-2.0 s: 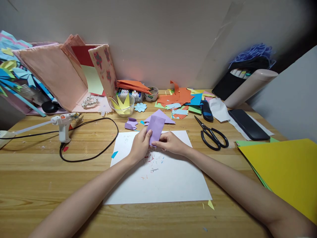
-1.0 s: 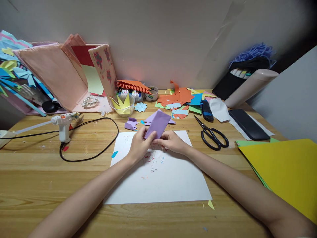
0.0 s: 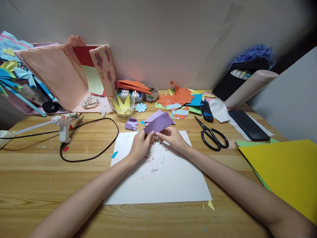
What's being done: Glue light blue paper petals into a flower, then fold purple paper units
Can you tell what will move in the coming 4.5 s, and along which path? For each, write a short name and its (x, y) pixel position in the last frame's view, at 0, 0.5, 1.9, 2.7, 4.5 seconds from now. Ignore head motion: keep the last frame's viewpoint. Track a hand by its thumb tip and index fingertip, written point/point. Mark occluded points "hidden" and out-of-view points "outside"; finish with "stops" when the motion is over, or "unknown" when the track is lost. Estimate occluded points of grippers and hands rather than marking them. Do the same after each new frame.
left hand: (154, 132)/(152, 137) (152, 131)/(151, 137) (156, 136)/(155, 138) (147, 134)/(146, 137) (150, 130)/(149, 130)
right hand: (156, 134)/(155, 133) (158, 132)/(158, 134) (159, 129)/(162, 127) (162, 126)/(164, 124) (166, 127)/(166, 117)

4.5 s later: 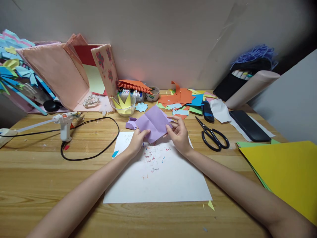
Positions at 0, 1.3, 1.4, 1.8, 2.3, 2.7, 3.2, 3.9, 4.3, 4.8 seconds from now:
purple paper square: (154, 124) (153, 136) (153, 136) (153, 130) (156, 129) (156, 133) stops
left hand: (151, 129)/(150, 130) (154, 133)/(154, 126) (154, 134)/(154, 128) (156, 134)/(157, 130) (158, 133)/(158, 128) (158, 133)/(157, 132) (156, 132)/(155, 134) stops
right hand: (167, 126)/(167, 117) (163, 139)/(157, 135) (162, 142)/(155, 136) (162, 132)/(162, 138) (162, 129)/(166, 136) (162, 129)/(163, 128) (162, 129)/(163, 128) (162, 129)/(166, 124) (162, 128)/(164, 126) (163, 126)/(165, 126)

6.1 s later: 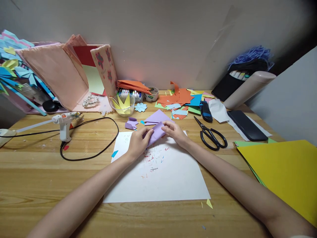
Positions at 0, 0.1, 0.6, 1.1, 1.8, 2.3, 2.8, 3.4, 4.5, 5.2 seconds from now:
purple paper square: (157, 133) (156, 132) (156, 132) (155, 132) (153, 138) (155, 138) (154, 142) stops
left hand: (153, 130)/(155, 132) (152, 130)/(154, 131) (151, 130)/(152, 132) (150, 129)/(151, 133) (153, 129)/(151, 135) (153, 129)/(153, 135) (154, 130)/(154, 134) (155, 132)/(153, 138) stops
right hand: (160, 129)/(158, 128) (157, 135)/(156, 132) (155, 138)/(153, 138) (156, 132)/(157, 138) (157, 130)/(159, 140) (158, 129)/(161, 139) (158, 131)/(159, 128) (159, 130)/(161, 132) (160, 130)/(161, 132) (160, 129)/(161, 125)

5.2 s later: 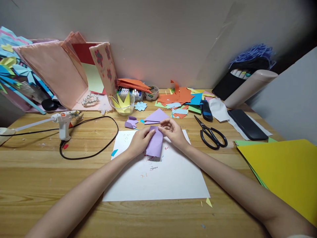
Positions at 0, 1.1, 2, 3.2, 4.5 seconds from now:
purple paper square: (155, 142) (155, 141) (156, 135) (156, 127) (160, 124)
left hand: (155, 130)/(154, 137) (154, 130)/(152, 136) (156, 131)/(156, 138) (157, 132)/(156, 135) (155, 132)/(152, 128)
right hand: (160, 128)/(161, 124) (157, 130)/(160, 140) (157, 131)/(159, 137) (157, 130)/(157, 129) (156, 137)/(152, 131)

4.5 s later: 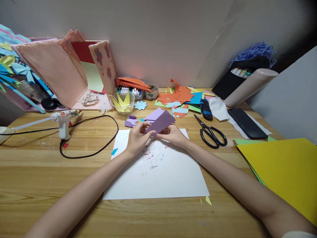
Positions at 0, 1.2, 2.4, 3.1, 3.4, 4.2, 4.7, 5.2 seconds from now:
purple paper square: (160, 123) (159, 122) (157, 121) (156, 120) (155, 121) (153, 128) (153, 124) (152, 125)
left hand: (155, 131)/(152, 127) (154, 132)/(154, 131) (152, 129)/(151, 130) (151, 127)/(148, 131) (150, 127)/(148, 131) (152, 126)/(149, 130) (149, 124)/(145, 123) (151, 124)/(144, 122)
right hand: (156, 136)/(152, 130) (156, 133)/(155, 134) (166, 119)/(167, 127) (166, 119)/(166, 123) (165, 120)/(167, 120) (161, 125)/(160, 127) (163, 124)/(164, 125) (161, 128)/(162, 129)

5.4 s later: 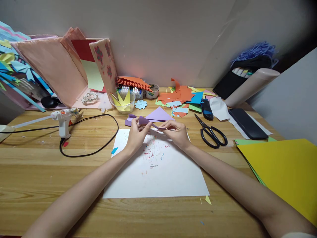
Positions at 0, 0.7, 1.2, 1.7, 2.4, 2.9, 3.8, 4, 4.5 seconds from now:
left hand: (151, 123)/(144, 120) (152, 125)/(149, 119) (156, 129)/(152, 121) (158, 131)/(152, 120) (151, 126)/(148, 118) (142, 126)/(140, 114) (156, 135)/(157, 126) (154, 131)/(156, 129) (154, 131)/(154, 133)
right hand: (160, 129)/(161, 130) (156, 134)/(155, 126) (157, 134)/(158, 127) (157, 132)/(156, 125) (161, 126)/(159, 125) (162, 126)/(161, 118) (164, 129)/(156, 125) (163, 129)/(157, 125) (156, 131)/(157, 131)

